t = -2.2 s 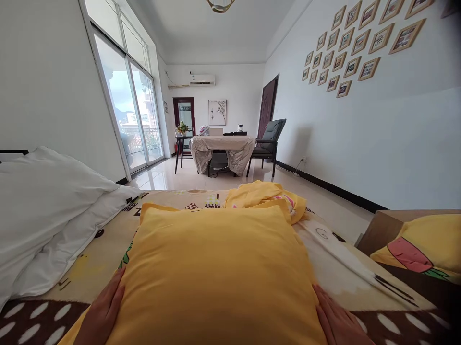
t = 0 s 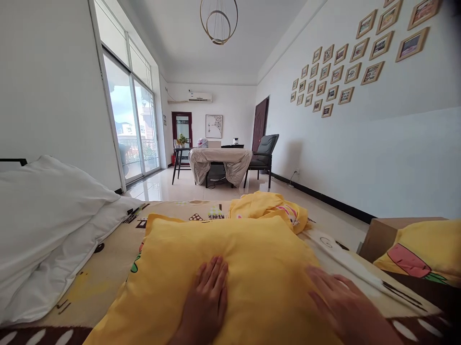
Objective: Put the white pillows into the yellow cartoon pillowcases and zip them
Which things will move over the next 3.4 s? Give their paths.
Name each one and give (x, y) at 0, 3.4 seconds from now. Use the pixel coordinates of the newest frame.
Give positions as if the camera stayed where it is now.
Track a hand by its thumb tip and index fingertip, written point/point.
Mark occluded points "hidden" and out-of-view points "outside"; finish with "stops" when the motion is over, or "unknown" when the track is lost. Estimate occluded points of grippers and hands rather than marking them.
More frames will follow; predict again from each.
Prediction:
pillow in yellow cartoon pillowcase: (220, 278) (227, 301)
left hand: (223, 287)/(229, 264) (214, 229)/(215, 230)
right hand: (294, 285)/(282, 266) (237, 230)/(235, 233)

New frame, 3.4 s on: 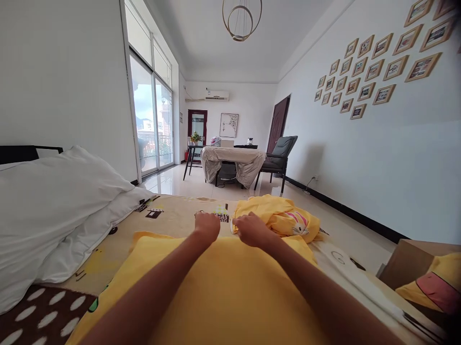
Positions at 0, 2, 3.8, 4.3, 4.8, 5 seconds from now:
pillow in yellow cartoon pillowcase: (220, 297) (226, 283) hidden (235, 281) (238, 287) (238, 289)
left hand: (214, 227)/(216, 228) (146, 227)/(146, 236) unknown
right hand: (238, 231)/(236, 233) (303, 236)/(303, 244) unknown

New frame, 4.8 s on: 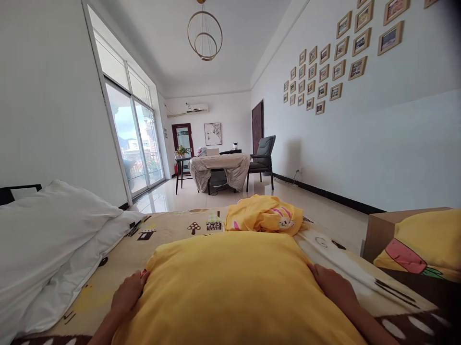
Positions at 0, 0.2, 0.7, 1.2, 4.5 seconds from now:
pillow in yellow cartoon pillowcase: (230, 292) (225, 290) (227, 276) (228, 279) hidden
left hand: (146, 275)/(145, 282) (161, 253)/(163, 241) (224, 247)/(223, 243) (190, 248)/(189, 247) unknown
right hand: (313, 268)/(313, 278) (291, 246)/(291, 243) (227, 246)/(226, 242) (258, 241)/(257, 241) unknown

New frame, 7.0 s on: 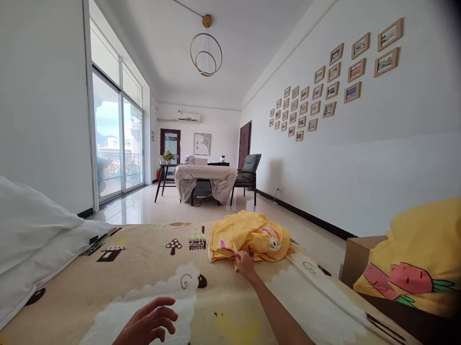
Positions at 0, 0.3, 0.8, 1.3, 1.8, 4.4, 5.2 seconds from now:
empty yellow cartoon pillowcase: (234, 235) (231, 233) (217, 287) (217, 293) (195, 322) (200, 324) (232, 323)
left hand: (161, 307)/(174, 303) (165, 310)/(179, 307) (188, 343)/(193, 334) (186, 337)/outside (150, 318)/(143, 324) (60, 289)/(60, 294) outside/(210, 336)
right hand: (231, 254)/(232, 255) (230, 244)/(225, 235) outside outside/(183, 318) (208, 343)/(211, 342) (292, 249)/(287, 245) outside

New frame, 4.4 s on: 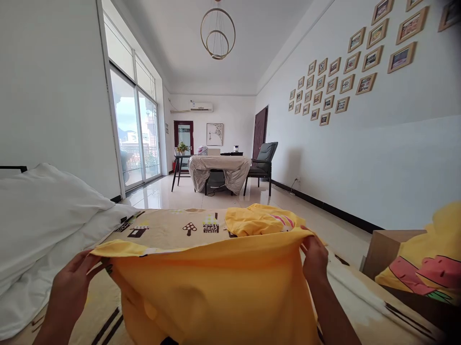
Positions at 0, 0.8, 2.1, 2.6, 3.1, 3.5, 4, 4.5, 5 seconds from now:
empty yellow cartoon pillowcase: (212, 287) (240, 288) (239, 290) (216, 287) (237, 291) (238, 284) (255, 284) (256, 284) (249, 281)
left hand: (104, 249)/(103, 254) (212, 323)/(220, 295) (179, 276)/(178, 281) (141, 261)/(135, 272) (166, 333)/(170, 320) (181, 307)/(181, 297) (192, 331)/(190, 323) (198, 322)/(190, 332) (185, 298)/(187, 269)
right hand: (304, 234)/(299, 230) (223, 304)/(215, 307) (297, 251)/(287, 244) (267, 243)/(254, 235) (287, 236)/(276, 225) (296, 228)/(286, 218) (305, 226)/(291, 215) (313, 226)/(298, 213) (216, 303)/(214, 315)

